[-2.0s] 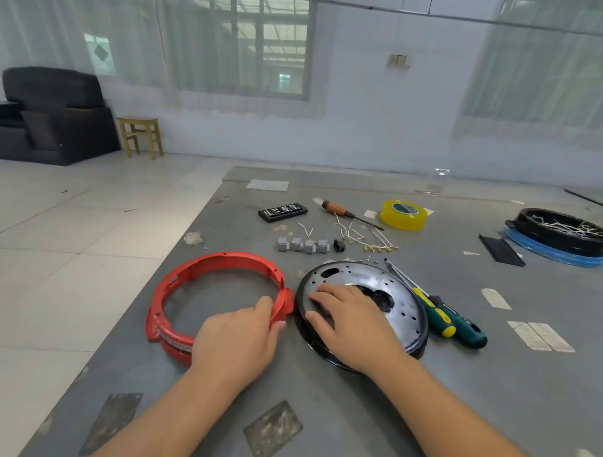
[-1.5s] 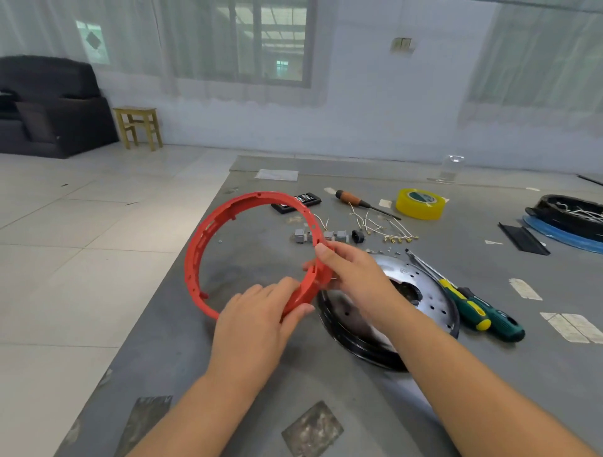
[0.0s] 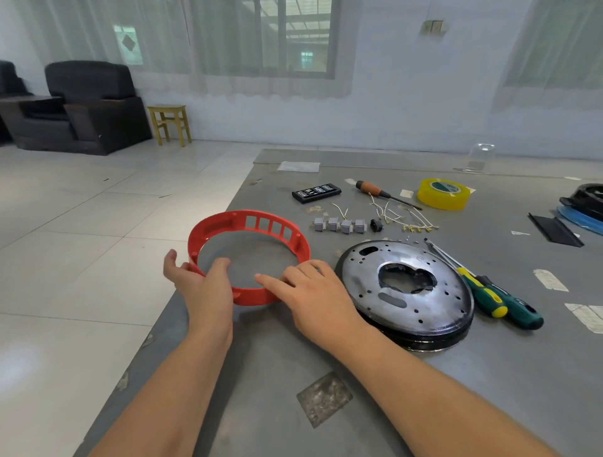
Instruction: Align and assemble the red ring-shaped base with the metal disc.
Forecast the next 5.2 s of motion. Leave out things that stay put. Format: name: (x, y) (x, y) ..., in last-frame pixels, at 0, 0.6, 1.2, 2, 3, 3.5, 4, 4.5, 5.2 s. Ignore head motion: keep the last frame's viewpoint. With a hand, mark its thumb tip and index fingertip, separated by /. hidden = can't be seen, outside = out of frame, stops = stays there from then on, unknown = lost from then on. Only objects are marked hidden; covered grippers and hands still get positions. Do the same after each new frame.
red ring-shaped base: (249, 256) (252, 264) (281, 274) (350, 323) (350, 323) (344, 297) (319, 293) (317, 285) (323, 290)
black-rimmed metal disc: (404, 290) (402, 288) (389, 252) (347, 255) (346, 209) (407, 198) (354, 223) (345, 232) (322, 268)
left hand: (220, 260)/(174, 251) (218, 286)/(196, 266) (233, 285)/(233, 256) (289, 269)/(305, 239) (300, 239)/(301, 244) (270, 268)/(277, 258) (261, 264)/(268, 249) (356, 313)/(356, 289) (343, 322)/(352, 315)
right hand: (302, 294)/(267, 275) (346, 308)/(390, 276) (345, 294)/(379, 248) (316, 311)/(338, 251) (414, 228)/(402, 233) (428, 260)/(418, 255) (404, 259)/(396, 254) (422, 240)/(399, 242) (403, 243)/(377, 274)

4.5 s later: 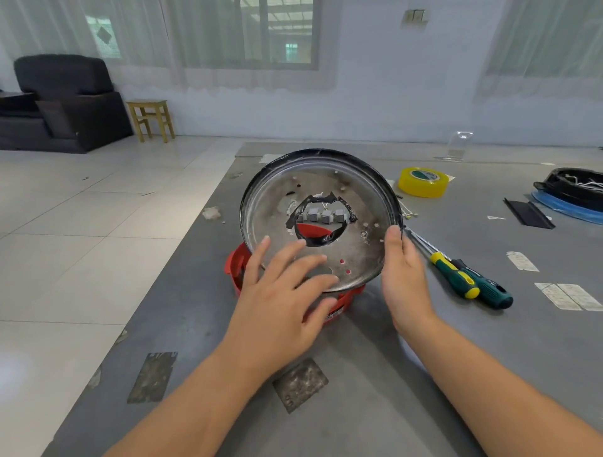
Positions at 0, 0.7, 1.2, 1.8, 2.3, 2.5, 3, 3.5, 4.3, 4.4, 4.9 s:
black-rimmed metal disc: (321, 221) (300, 258) (292, 257) (291, 254) stops
left hand: (331, 299)/(331, 276) (318, 309)/(328, 302) (289, 312)/(297, 304) (301, 305)/(298, 297) (295, 298)/(286, 295) (286, 299)/(284, 298) (294, 301)/(289, 296) (293, 300)/(290, 297) (288, 304)/(290, 299) (288, 304)/(290, 299) (293, 300)/(290, 296)
right hand: (394, 226)/(374, 228) (375, 229)/(354, 261) (335, 264)/(341, 268) (325, 269)/(328, 274) (314, 294)/(321, 273) (310, 290)/(319, 282) (315, 288)/(320, 281) stops

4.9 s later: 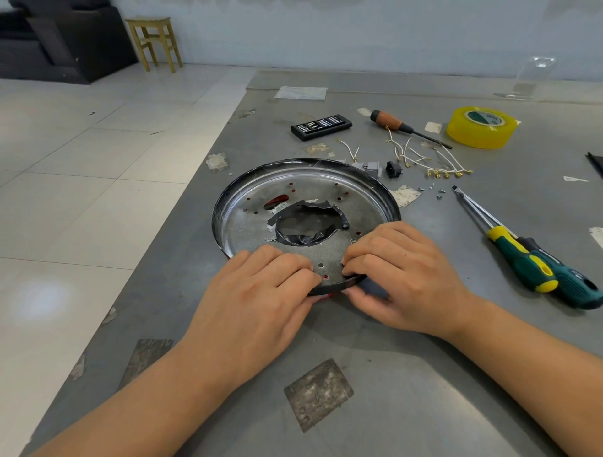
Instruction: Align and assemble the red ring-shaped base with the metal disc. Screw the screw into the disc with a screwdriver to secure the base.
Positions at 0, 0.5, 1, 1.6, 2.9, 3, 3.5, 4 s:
small screw: hidden hidden hidden hidden hidden hidden (364, 190) (325, 273)
right hand: (347, 271)/(351, 266) (345, 272)/(350, 265) (347, 271)/(351, 267) (347, 271)/(351, 266) (446, 198)/(448, 199) (446, 197)/(449, 196) (368, 184)/(364, 182) (330, 262)/(325, 263)

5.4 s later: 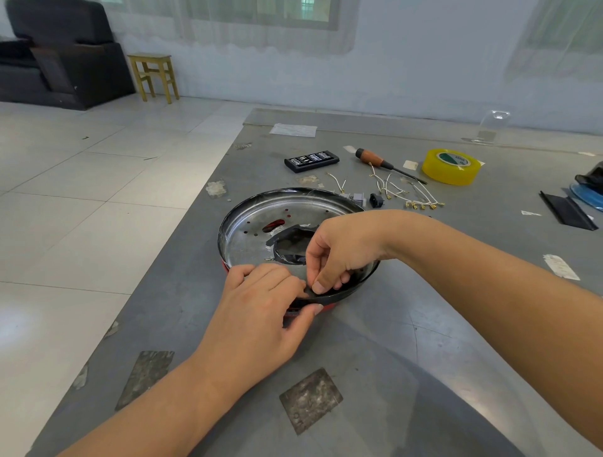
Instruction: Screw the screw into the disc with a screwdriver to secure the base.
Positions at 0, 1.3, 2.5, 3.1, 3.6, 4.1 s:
yellow and green screwdriver: hidden (471, 264) (375, 265) (351, 204) (363, 202) (359, 200)
left hand: (316, 304)/(300, 304) (311, 302)/(293, 295) (292, 261)/(300, 229) (288, 259)/(293, 253) (317, 306)/(306, 291) (310, 304)/(300, 293)
right hand: (317, 288)/(315, 282) (455, 261)/(470, 261) (375, 266)/(372, 250) (351, 187)/(374, 149) (363, 175)/(384, 143) (358, 171)/(386, 135)

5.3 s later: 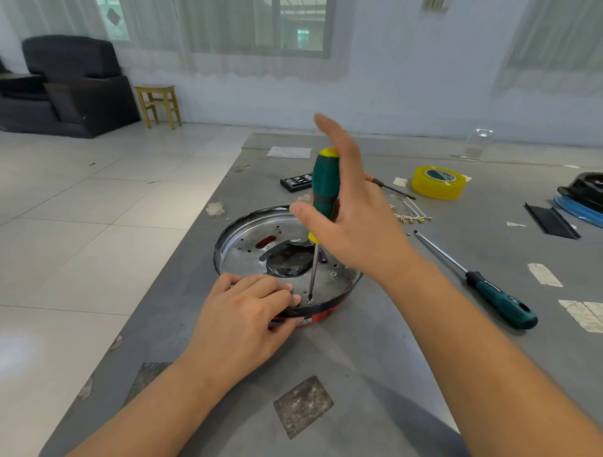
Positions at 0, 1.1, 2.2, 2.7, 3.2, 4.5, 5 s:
yellow and green screwdriver: (319, 221) (317, 231) (317, 236) (313, 236) (313, 228) (313, 234) (314, 236)
right hand: (297, 203)/(317, 133) (312, 161)/(284, 166) (288, 167)/(304, 181) (282, 169)/(291, 180) (296, 158)/(290, 164) (310, 169)/(275, 146) (298, 168)/(272, 149)

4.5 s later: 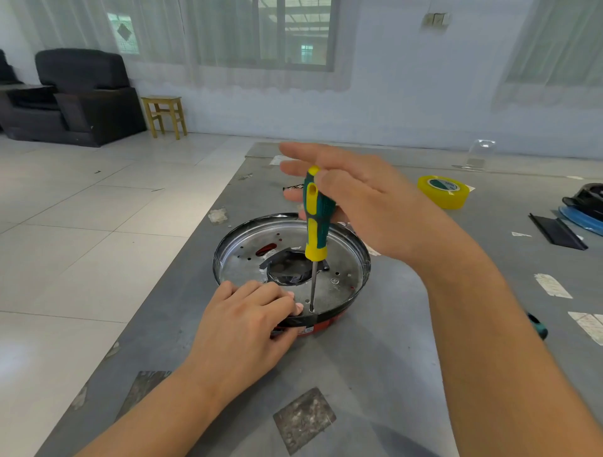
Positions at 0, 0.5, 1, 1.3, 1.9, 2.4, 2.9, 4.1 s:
red ring-shaped base: (292, 288) (292, 289) (293, 289) (293, 289) (293, 290) (292, 290) (292, 290) (295, 217)
black-rimmed metal disc: (292, 269) (292, 269) (293, 270) (293, 270) (293, 270) (293, 269) (292, 269) (304, 212)
yellow and green screwdriver: (317, 239) (317, 241) (317, 239) (313, 239) (328, 237) (437, 213) (413, 283) (413, 281)
left hand: (295, 326)/(291, 319) (296, 326)/(290, 320) (295, 330)/(290, 322) (296, 331)/(290, 321) (293, 332)/(292, 320) (294, 327)/(293, 321) (298, 325)/(295, 319) (300, 291)/(215, 234)
right hand: (314, 173)/(279, 150) (302, 172)/(276, 153) (313, 182)/(292, 156) (305, 184)/(288, 163) (318, 195)/(318, 168) (447, 197)/(475, 188) (412, 296)/(412, 279) (334, 256)/(334, 250)

